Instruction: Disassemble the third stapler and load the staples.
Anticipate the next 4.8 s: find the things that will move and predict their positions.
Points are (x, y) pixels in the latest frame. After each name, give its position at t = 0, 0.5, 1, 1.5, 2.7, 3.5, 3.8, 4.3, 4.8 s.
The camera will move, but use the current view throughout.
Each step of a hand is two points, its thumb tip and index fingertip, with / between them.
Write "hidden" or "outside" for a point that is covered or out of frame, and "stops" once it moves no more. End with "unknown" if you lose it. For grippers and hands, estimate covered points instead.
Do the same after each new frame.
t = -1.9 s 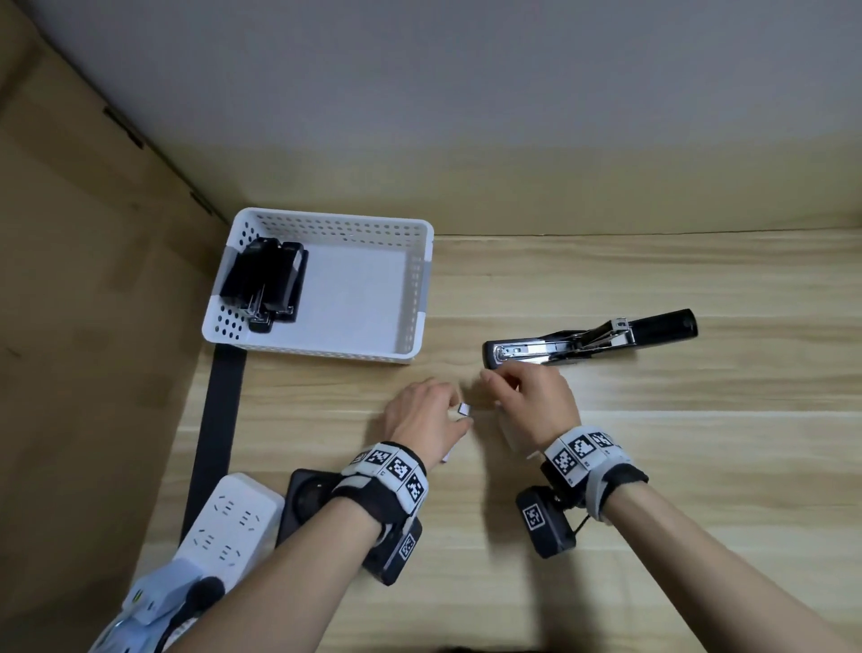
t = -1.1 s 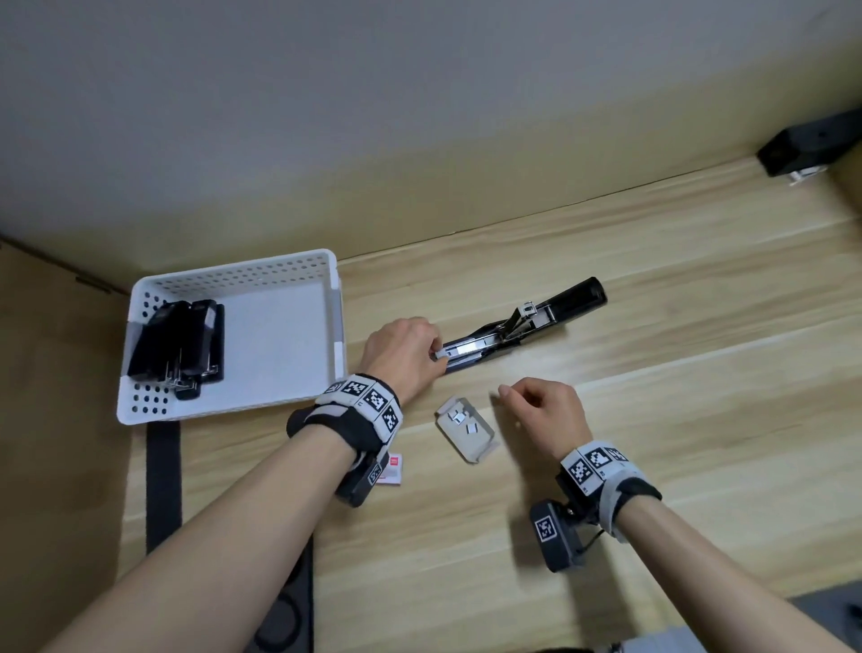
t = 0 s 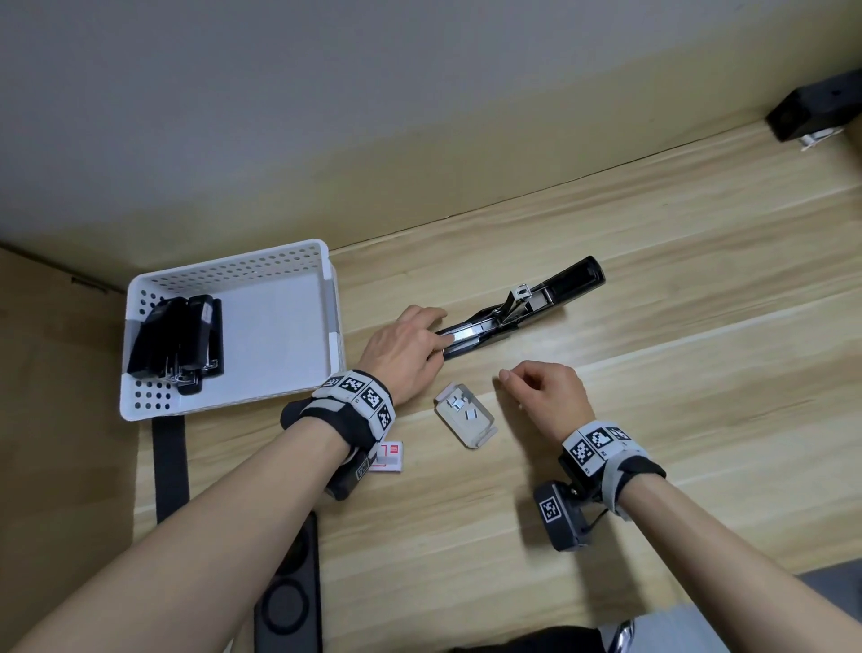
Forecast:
left hand: (438, 350)/(450, 341) (429, 412)/(441, 407) (419, 431)/(436, 424) (447, 429)/(457, 424) (437, 349)/(432, 348) (437, 341)/(435, 340) (435, 342)/(434, 342) (435, 352)/(427, 343) (423, 369)/(431, 353)
right hand: (503, 372)/(508, 394) (456, 430)/(479, 419) (466, 423)/(470, 417) (473, 419)/(482, 409) (492, 394)/(484, 396) (493, 392)/(486, 399) (493, 393)/(486, 399) (487, 398)/(484, 400) (464, 402)/(456, 390)

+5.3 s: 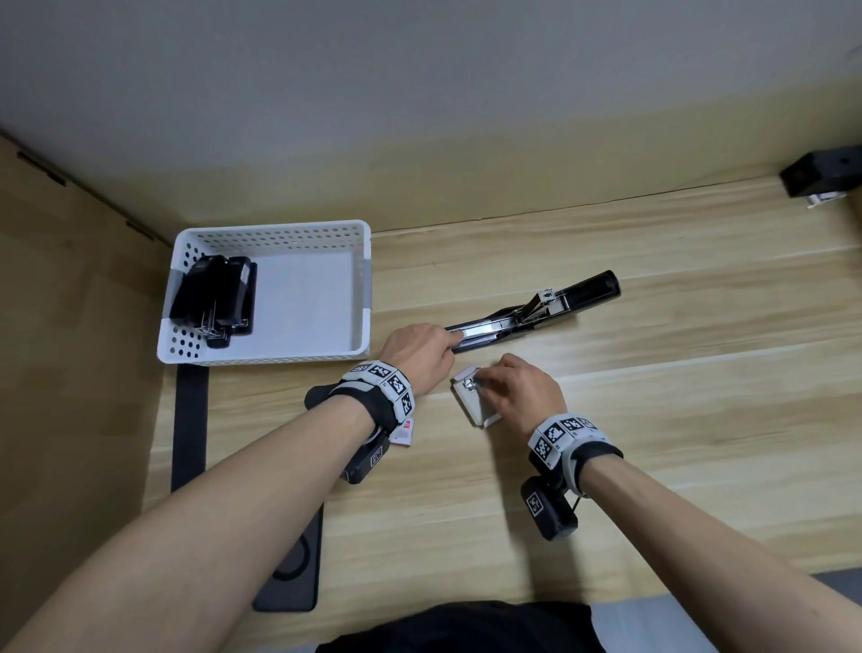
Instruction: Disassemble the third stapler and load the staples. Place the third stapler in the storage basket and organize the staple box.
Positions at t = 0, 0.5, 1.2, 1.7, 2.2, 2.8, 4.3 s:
black stapler with grey top: (533, 314) (533, 314) (533, 314) (519, 315) (491, 320) (510, 320) (275, 288)
left hand: (443, 344)/(458, 340) (434, 354)/(450, 349) (461, 364)/(459, 342) (454, 359)/(443, 308) (439, 323)/(438, 298) (484, 340)/(489, 308) (258, 297)/(243, 303)
right hand: (480, 388)/(476, 377) (484, 392)/(484, 389) (577, 339)/(594, 321) (561, 317)/(569, 284) (506, 324)/(501, 301) (565, 342)/(560, 305) (375, 314)/(375, 300)

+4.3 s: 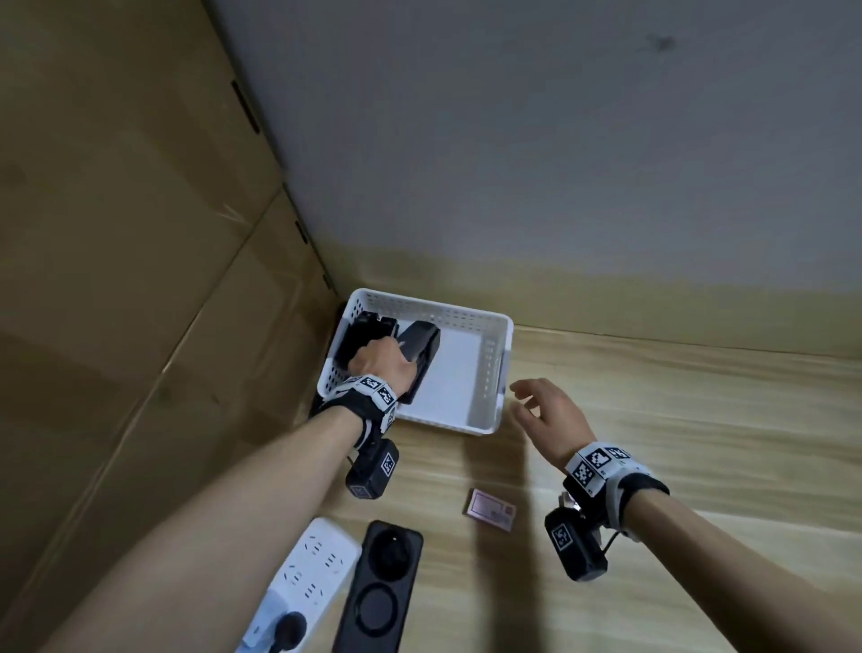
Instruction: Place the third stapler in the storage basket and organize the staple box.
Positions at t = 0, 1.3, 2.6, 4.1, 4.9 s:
black stapler with grey top: (416, 353) (420, 334) (411, 348) stops
staple box inner tray: (582, 507) (582, 507) (550, 519) (565, 525) hidden
red and white staple box sleeve: (492, 509) (492, 509) (512, 504) (532, 515) (527, 517)
left hand: (411, 361)/(395, 362) (468, 367)/(456, 371) (514, 517)/(521, 498) (545, 540)/(542, 526) (538, 536)/(539, 519)
right hand: (515, 404)/(512, 390) (557, 441)/(555, 423) (557, 537)/(550, 510) (568, 550)/(560, 509) (562, 526)/(555, 513)

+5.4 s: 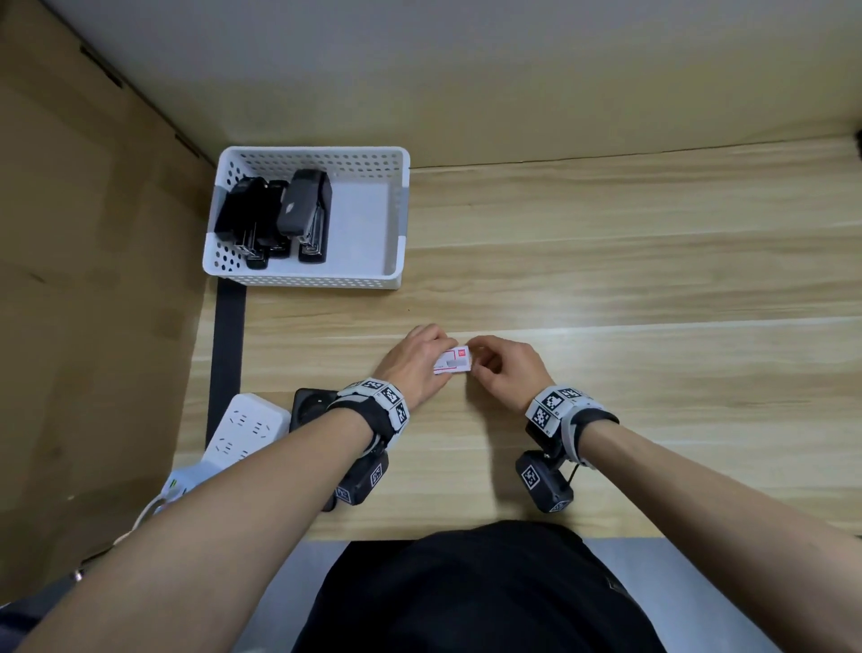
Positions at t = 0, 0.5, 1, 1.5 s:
red and white staple box sleeve: (453, 359) (415, 325) (378, 255) (379, 269)
left hand: (453, 370)/(455, 350) (411, 335)/(409, 317) (361, 264)/(362, 249) (374, 260)/(363, 271)
right hand: (478, 370)/(467, 350) (432, 338)/(427, 313) (425, 243)/(422, 228) (435, 218)/(426, 236)

